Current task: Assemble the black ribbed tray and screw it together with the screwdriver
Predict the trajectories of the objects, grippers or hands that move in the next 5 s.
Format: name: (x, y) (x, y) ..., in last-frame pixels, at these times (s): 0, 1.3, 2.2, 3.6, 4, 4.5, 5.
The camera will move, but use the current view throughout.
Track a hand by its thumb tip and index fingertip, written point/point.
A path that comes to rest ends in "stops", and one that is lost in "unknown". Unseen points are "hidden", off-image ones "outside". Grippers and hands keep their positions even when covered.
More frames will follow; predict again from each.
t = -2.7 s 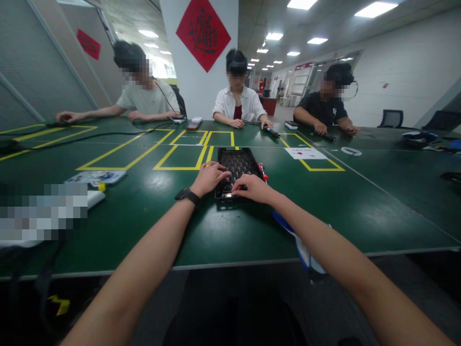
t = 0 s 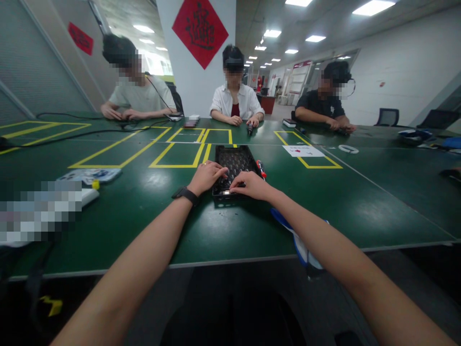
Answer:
left hand: (228, 170)/(226, 177) (229, 170)/(226, 179) (220, 166)/(218, 161) stops

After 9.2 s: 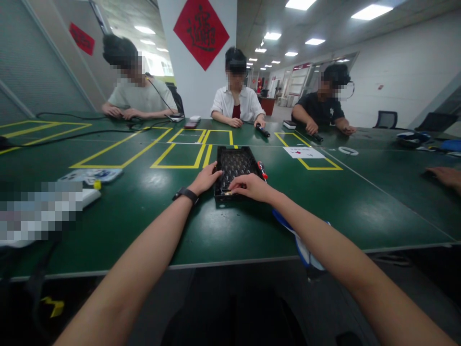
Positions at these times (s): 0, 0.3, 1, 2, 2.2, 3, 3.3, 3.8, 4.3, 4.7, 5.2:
right hand: (233, 193)/(230, 190) (233, 193)/(230, 190) (233, 194)/(230, 189) (233, 194)/(230, 187) (232, 193)/(229, 185) (233, 193)/(230, 183) (233, 193)/(230, 184) (232, 193)/(230, 185) (232, 192)/(232, 188) (232, 180)/(230, 179) (229, 181)/(229, 181)

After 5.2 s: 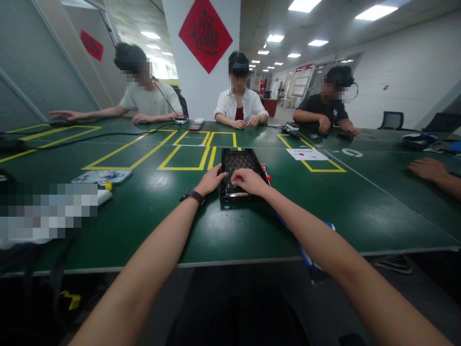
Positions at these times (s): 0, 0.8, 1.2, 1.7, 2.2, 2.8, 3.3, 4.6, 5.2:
red and black screwdriver: (267, 174) (267, 174) (267, 174) (267, 174) (267, 174) (267, 174) (267, 174) hidden (260, 155)
left hand: (225, 173)/(222, 164) (225, 173)/(222, 164) (225, 174)/(222, 164) (225, 173)/(222, 164) (225, 173)/(222, 164) (225, 173)/(222, 164) (225, 173)/(222, 164) (222, 180)/(227, 176) (243, 182)/(239, 182)
right hand: (233, 183)/(233, 183) (232, 191)/(231, 193) (232, 191)/(231, 192) (228, 192)/(228, 192) (230, 179)/(230, 179) (228, 189)/(226, 189) (229, 191)/(232, 196) unknown

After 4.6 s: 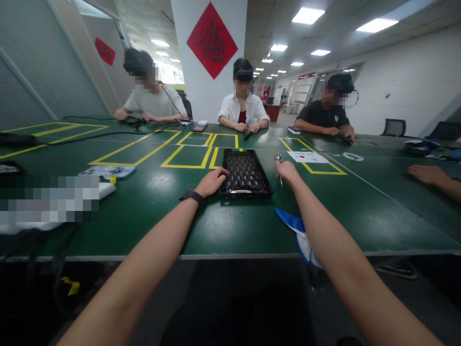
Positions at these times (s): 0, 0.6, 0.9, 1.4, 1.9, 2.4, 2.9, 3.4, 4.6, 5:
left hand: (223, 178)/(228, 175) (244, 179)/(239, 180) (243, 180)/(241, 183) (243, 180)/(240, 182) (244, 183)/(234, 183) (243, 180)/(237, 184) (244, 182)/(235, 180) (242, 180)/(237, 180) (242, 178)/(234, 179) (241, 176)/(235, 181)

